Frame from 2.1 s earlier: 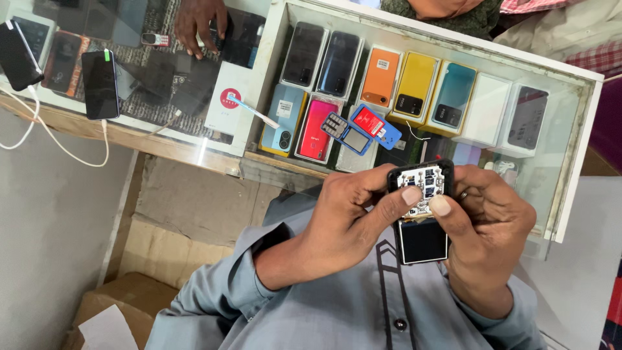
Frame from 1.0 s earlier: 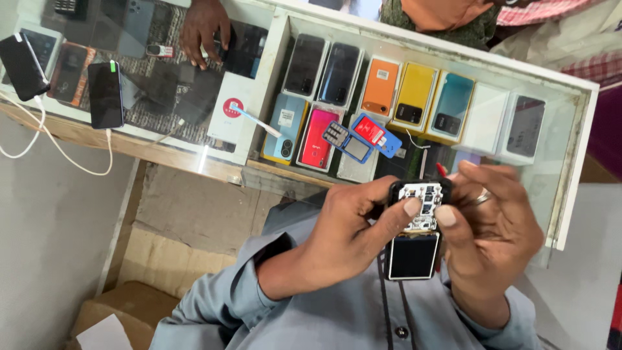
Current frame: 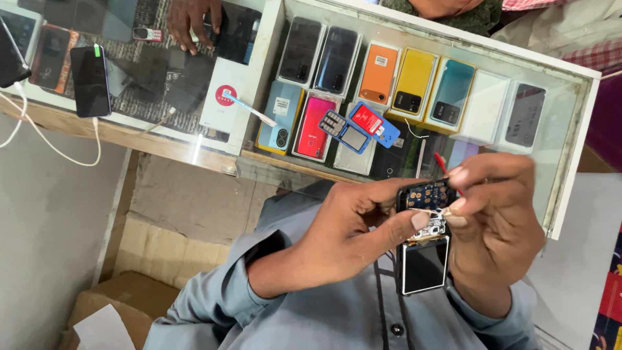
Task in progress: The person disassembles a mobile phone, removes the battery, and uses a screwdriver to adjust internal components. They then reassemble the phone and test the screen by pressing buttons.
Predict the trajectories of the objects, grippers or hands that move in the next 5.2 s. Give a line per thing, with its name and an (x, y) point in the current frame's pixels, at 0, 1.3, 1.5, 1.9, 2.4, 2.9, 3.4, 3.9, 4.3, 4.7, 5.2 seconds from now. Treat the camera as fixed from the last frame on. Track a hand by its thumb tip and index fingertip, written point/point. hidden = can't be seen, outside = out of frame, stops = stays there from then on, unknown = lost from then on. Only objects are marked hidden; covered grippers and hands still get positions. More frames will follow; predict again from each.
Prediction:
black keypad phone with open casing: (425, 236) (433, 246) (432, 243) (430, 236) (431, 238) (430, 237) (429, 238) (426, 238) (425, 238) (425, 242) (433, 241)
white keypad membrane sheet: (428, 223) (437, 223) (436, 217) (471, 205) (434, 217) (434, 216) (432, 218) (429, 219) (429, 220) (430, 224) (441, 222)
left hand: (422, 219)/(438, 192) (430, 235)/(449, 207) (427, 225)/(446, 207) (416, 201)/(441, 197) (420, 219)/(438, 208) (430, 226)/(440, 206) (424, 218)/(438, 199) (424, 215)/(441, 192) (426, 215)/(441, 194) (427, 215)/(426, 217) (433, 214)/(428, 221)
right hand: (449, 209)/(459, 202) (451, 204)/(459, 200) (449, 200)/(461, 189) (508, 185)/(499, 182) (443, 194)/(463, 186) (445, 196)/(464, 190) (439, 194)/(461, 191) (433, 198)/(459, 197) (431, 202)/(459, 203) (433, 201)/(463, 207) (476, 211)/(484, 186)

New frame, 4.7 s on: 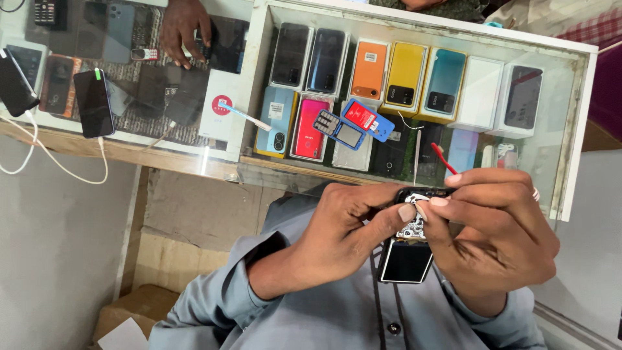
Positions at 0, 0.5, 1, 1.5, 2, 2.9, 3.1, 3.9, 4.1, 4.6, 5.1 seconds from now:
black keypad phone with open casing: (411, 235) (420, 234) (419, 235) (418, 230) (416, 227) (414, 225) (413, 223) (401, 209) (399, 210) (386, 205) (375, 195)
white keypad membrane sheet: (414, 217) (427, 214) (424, 215) (422, 207) (420, 202) (419, 202) (418, 199) (404, 187) (404, 189) (397, 186) (387, 177)
left hand: (410, 209)/(411, 210) (416, 206)/(413, 214) (416, 205)/(421, 208) (412, 198)/(420, 200) (410, 192)/(411, 203) (410, 192)/(408, 205) (406, 190)/(406, 202) (404, 203)/(407, 187) (403, 205)/(410, 184) (397, 195)/(400, 187) (392, 190)/(394, 191)
right hand: (416, 194)/(445, 197) (461, 200)/(468, 175) (454, 207)/(451, 191) (454, 199)/(445, 182) (450, 197)/(443, 172) (425, 217)/(432, 173) (425, 213)/(432, 172) (417, 189)/(415, 170) (418, 185)/(417, 172) (415, 178)/(417, 177) (405, 170)/(403, 169)

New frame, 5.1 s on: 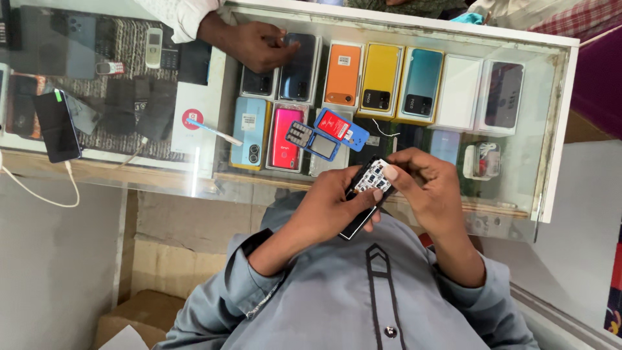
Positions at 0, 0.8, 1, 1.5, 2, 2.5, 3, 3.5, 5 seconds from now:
black keypad phone with open casing: (363, 197) (346, 200) (343, 202) (328, 204) (345, 133) (357, 142) (365, 152) (371, 158) (313, 152)
white keypad membrane sheet: (374, 179) (360, 184) (356, 187) (346, 198) (355, 152) (356, 165) (357, 174) (361, 180) (308, 173)
left hand: (380, 193)/(382, 192) (362, 197)/(365, 199) (357, 199)/(357, 204) (341, 185)/(342, 211) (347, 153)/(353, 136) (353, 153)/(363, 137) (361, 157)/(372, 137) (363, 161)/(373, 136) (329, 166)/(319, 137)
right hand: (391, 170)/(389, 169) (377, 175)/(371, 175) (369, 178)/(364, 173) (357, 193)/(349, 184) (359, 164)/(362, 151) (367, 167)/(368, 175) (385, 137)/(403, 105) (361, 148)/(394, 82) (376, 184)/(382, 181)

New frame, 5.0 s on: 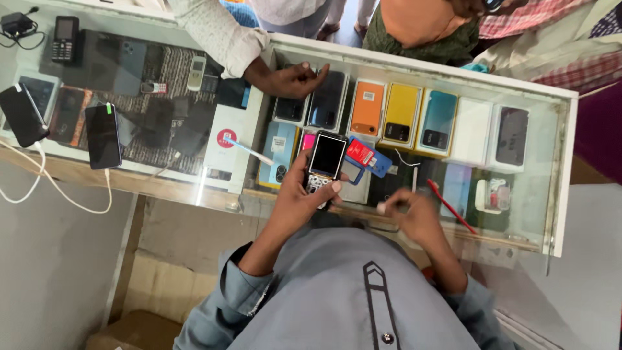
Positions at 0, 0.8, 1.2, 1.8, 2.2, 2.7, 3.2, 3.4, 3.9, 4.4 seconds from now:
black keypad phone with open casing: (324, 171) (321, 179) (319, 179) (332, 176) (348, 170) (351, 172) (359, 175) stops
red phone battery: (361, 153) (363, 153) (364, 153) (415, 165) (424, 178) (439, 185) (384, 214) (380, 217) (393, 237) (397, 239)
left hand: (338, 185)/(330, 158) (332, 190)/(321, 151) (329, 191)/(320, 150) (334, 190)/(337, 151) (348, 178)/(370, 160) (328, 137)/(385, 151) (337, 144)/(386, 153) (337, 142)/(382, 149) (338, 143)/(379, 154) (333, 141)/(393, 150)
right hand: (380, 208)/(386, 206) (365, 158)/(353, 151) (368, 163)/(356, 139) (421, 156)/(409, 163) (437, 171)/(428, 173) (434, 170)/(436, 157) (381, 188)/(381, 171) (376, 190)/(378, 169) (368, 193)/(373, 166) (361, 194)/(363, 167)

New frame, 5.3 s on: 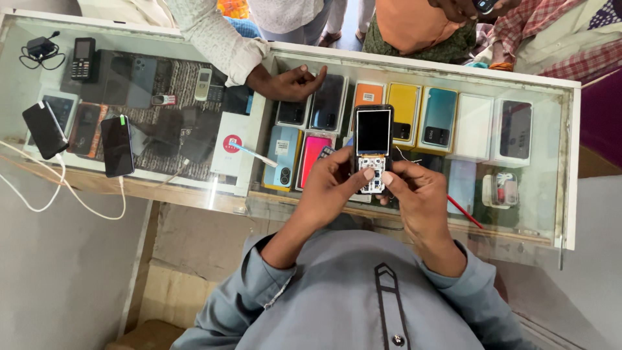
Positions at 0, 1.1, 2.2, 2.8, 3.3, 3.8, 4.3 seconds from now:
black keypad phone with open casing: (372, 152) (337, 140) (355, 150) (363, 157) (360, 157) (357, 158) (350, 158)
white keypad membrane sheet: (371, 175) (335, 161) (352, 170) (362, 178) (359, 178) (355, 180) (348, 181)
left hand: (373, 173)/(371, 163) (331, 158)/(326, 158) (353, 165)/(344, 167) (362, 176)/(360, 171) (360, 176)/(358, 171) (357, 175)/(358, 164) (353, 165)/(358, 159)
right hand: (386, 175)/(381, 172) (351, 161)/(348, 158) (365, 168)/(367, 171) (371, 174)/(373, 178) (370, 176)/(373, 180) (366, 177)/(364, 177) (358, 178)/(357, 179)

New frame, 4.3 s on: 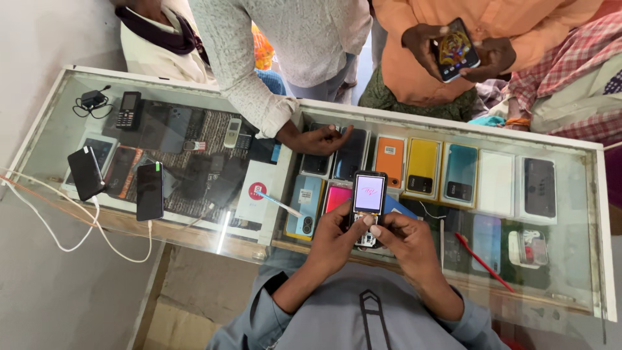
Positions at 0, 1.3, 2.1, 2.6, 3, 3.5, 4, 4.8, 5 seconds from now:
black keypad phone with open casing: (367, 210) (381, 234) (384, 243) (383, 240) (384, 243) (383, 241) (380, 236) (377, 215) (372, 210)
white keypad membrane sheet: (365, 231) (375, 254) (374, 261) (374, 259) (374, 260) (373, 259) (371, 255) (371, 237) (368, 233)
left hand: (370, 217)/(375, 211) (382, 238)/(388, 225) (387, 247)/(392, 235) (385, 244)/(391, 235) (384, 246)/(388, 245) (384, 244)/(391, 237) (383, 239)/(389, 230) (377, 219)/(386, 210) (373, 213)/(384, 200)
right hand: (375, 229)/(374, 230) (415, 217)/(411, 202) (401, 215)/(398, 209) (396, 215)/(398, 206) (381, 219)/(404, 182) (383, 218)/(415, 177) (399, 219)/(407, 191) (428, 201)/(426, 203) (417, 212)/(418, 212)

